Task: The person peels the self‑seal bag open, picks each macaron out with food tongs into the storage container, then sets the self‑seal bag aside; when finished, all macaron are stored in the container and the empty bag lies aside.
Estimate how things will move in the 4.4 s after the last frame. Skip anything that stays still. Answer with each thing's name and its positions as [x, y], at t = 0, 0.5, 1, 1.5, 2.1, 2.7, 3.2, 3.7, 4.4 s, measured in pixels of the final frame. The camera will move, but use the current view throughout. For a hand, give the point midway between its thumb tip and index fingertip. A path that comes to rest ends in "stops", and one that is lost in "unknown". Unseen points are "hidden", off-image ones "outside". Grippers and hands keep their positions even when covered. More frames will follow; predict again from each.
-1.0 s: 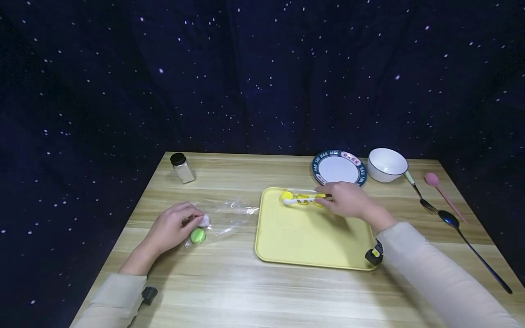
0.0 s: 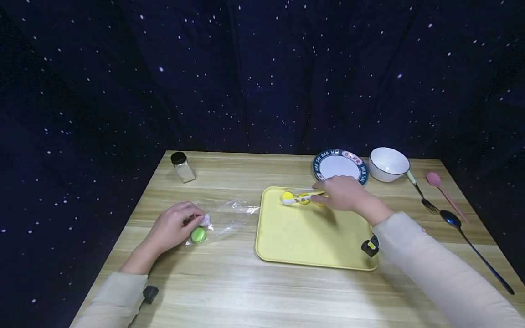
white food tongs: [304, 196] [300, 191] [261, 211] [232, 216] [222, 217] [248, 211] [284, 198] [290, 196] [288, 192]
pale purple macaron: [204, 220] [204, 220] [204, 220] [204, 220] [202, 220] [227, 213] [265, 197] [272, 197] [270, 195]
right hand: [306, 194] [301, 192] [265, 209] [238, 213] [230, 216] [256, 207] [292, 195] [295, 196] [291, 193]

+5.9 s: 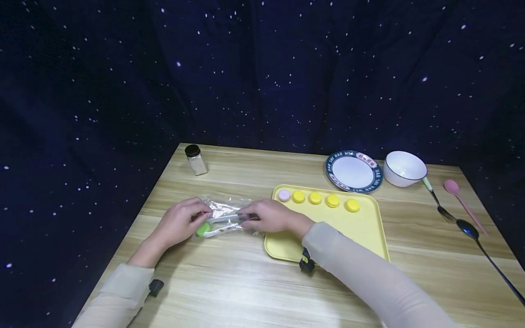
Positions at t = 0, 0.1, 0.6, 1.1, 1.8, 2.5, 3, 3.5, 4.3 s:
white food tongs: [227, 224] [225, 224] [230, 223] [253, 215] [265, 211] [331, 200] [386, 209] [387, 212] [409, 211]
green macaron: [203, 229] [203, 229] [208, 227] [232, 219] [249, 212] [311, 198] [366, 206] stops
right hand: [235, 219] [233, 219] [240, 216] [262, 211] [273, 209] [340, 200] [394, 210] [393, 213] [416, 215]

